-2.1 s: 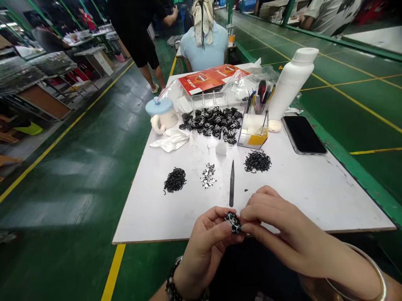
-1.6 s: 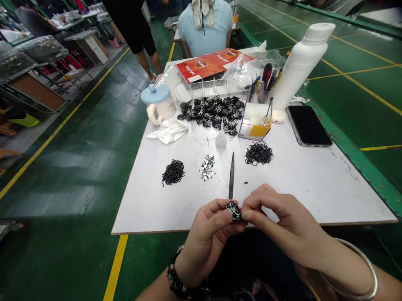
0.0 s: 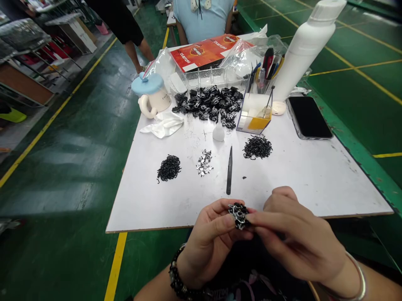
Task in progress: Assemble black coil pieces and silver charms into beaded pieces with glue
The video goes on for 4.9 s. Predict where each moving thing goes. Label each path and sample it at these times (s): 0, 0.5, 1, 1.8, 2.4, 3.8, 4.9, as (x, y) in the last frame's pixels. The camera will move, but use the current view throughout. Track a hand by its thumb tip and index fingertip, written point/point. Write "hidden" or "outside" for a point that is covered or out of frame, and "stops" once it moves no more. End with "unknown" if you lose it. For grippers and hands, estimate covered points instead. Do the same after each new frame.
black and silver ornament piece: (238, 215) (247, 220) (236, 219) (219, 200) (225, 196) (231, 200) (230, 200)
small translucent glue bottle: (219, 132) (219, 132) (219, 132) (219, 132) (216, 131) (278, 203) (299, 212)
left hand: (238, 216)/(243, 206) (243, 242)/(239, 202) (227, 220)/(243, 213) (214, 208)/(219, 197) (224, 199)/(216, 195) (229, 204)/(223, 199) (229, 202)/(221, 198)
right hand: (259, 229)/(247, 214) (252, 222)/(243, 213) (238, 216)/(236, 217) (217, 200)/(227, 202) (216, 135)/(223, 134) (265, 218)/(271, 196) (288, 211)/(288, 238)

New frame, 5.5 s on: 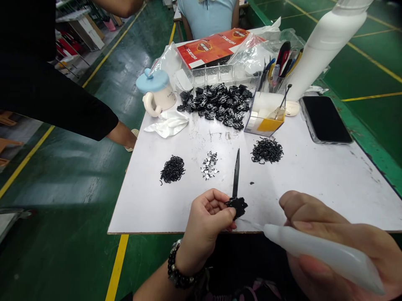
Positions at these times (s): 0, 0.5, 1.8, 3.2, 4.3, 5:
black and silver ornament piece: (237, 207) (231, 204) (233, 203) (231, 201) (237, 210) (239, 209)
small translucent glue bottle: (320, 253) (273, 140) (223, 136) stops
thin black applicator stick: (283, 100) (283, 100) (274, 170) hidden (288, 98) (288, 98)
left hand: (237, 210)/(227, 205) (232, 207)/(222, 201) (233, 204)/(223, 199) (230, 202)/(221, 199) (237, 211)/(229, 206) (240, 211)/(232, 205)
right hand: (289, 245)/(301, 254) (266, 146)/(275, 147) (289, 157)/(327, 139) unknown

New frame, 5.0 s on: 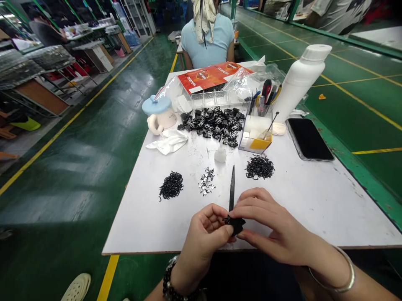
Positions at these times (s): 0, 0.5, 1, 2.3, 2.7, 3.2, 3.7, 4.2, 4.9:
black and silver ornament piece: (235, 225) (235, 225) (234, 223) (233, 221) (235, 226) (237, 225) (233, 220) (233, 222) (228, 219)
thin black applicator stick: (270, 127) (270, 127) (270, 127) (281, 186) (270, 207) (276, 212) (284, 233) (277, 227) (284, 121)
left hand: (236, 227)/(229, 221) (235, 227)/(228, 221) (234, 225)/(225, 218) (232, 227)/(225, 220) (232, 238)/(233, 228) (231, 236)/(237, 227) (230, 220)/(226, 215) (232, 219)/(228, 219) (226, 217)/(220, 215)
right hand: (243, 232)/(231, 217) (243, 233)/(232, 217) (249, 222)/(239, 202) (295, 182)/(322, 176) (288, 198)/(306, 191) (295, 200)/(313, 196) (304, 226)/(318, 233) (292, 230)/(313, 223) (295, 120)/(304, 102)

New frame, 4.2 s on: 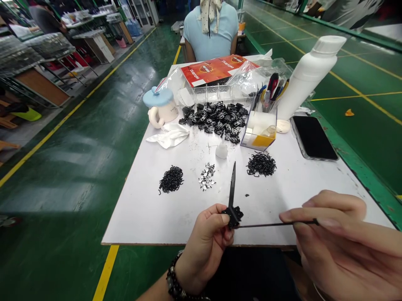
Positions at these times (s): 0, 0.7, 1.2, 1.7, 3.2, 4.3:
black and silver ornament piece: (233, 217) (227, 215) (242, 233) (247, 237) hidden (199, 129)
thin black applicator stick: (278, 224) (291, 116) (275, 122) stops
left hand: (232, 214)/(228, 214) (226, 213)/(220, 210) (246, 240)/(235, 226) (248, 234)/(242, 226) (199, 156)/(201, 150) (213, 218)/(208, 193)
right hand: (293, 227)/(317, 222) (302, 116)/(313, 96) (253, 239)/(238, 219) (253, 243)/(244, 223) unknown

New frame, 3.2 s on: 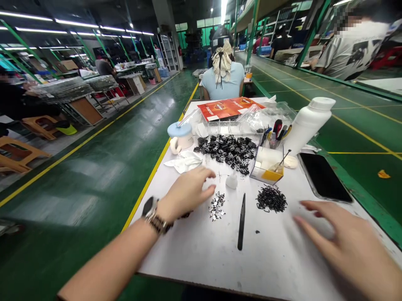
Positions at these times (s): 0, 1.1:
left hand: (213, 185)/(215, 179) (227, 252)/(223, 225)

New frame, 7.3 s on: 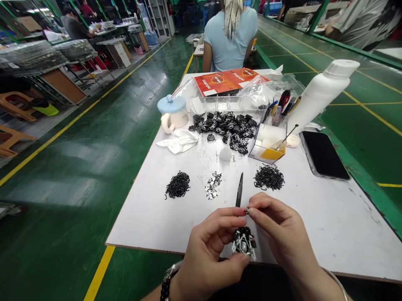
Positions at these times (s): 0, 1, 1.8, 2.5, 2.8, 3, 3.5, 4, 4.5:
black and silver ornament piece: (244, 242) (247, 249) (251, 250) (250, 245) (252, 249) (251, 248) (250, 245) (253, 249) (254, 251)
tiny silver charm: (247, 211) (247, 212) (251, 229) (255, 245) hidden hidden hidden hidden hidden
left hand: (249, 263)/(249, 226) (253, 273)/(254, 233) (253, 270)/(257, 237) (247, 261)/(246, 230) (250, 265)/(253, 236) (249, 263)/(252, 234) (248, 259)/(250, 230) (250, 261)/(252, 235) (251, 262)/(253, 237)
right hand: (250, 211)/(251, 213) (250, 214)/(253, 212) (262, 222)/(253, 225) (258, 250)/(257, 246) (259, 252)/(257, 249) (260, 248)/(256, 247) (266, 245)/(260, 246) (270, 252)/(261, 252) (272, 257)/(265, 259)

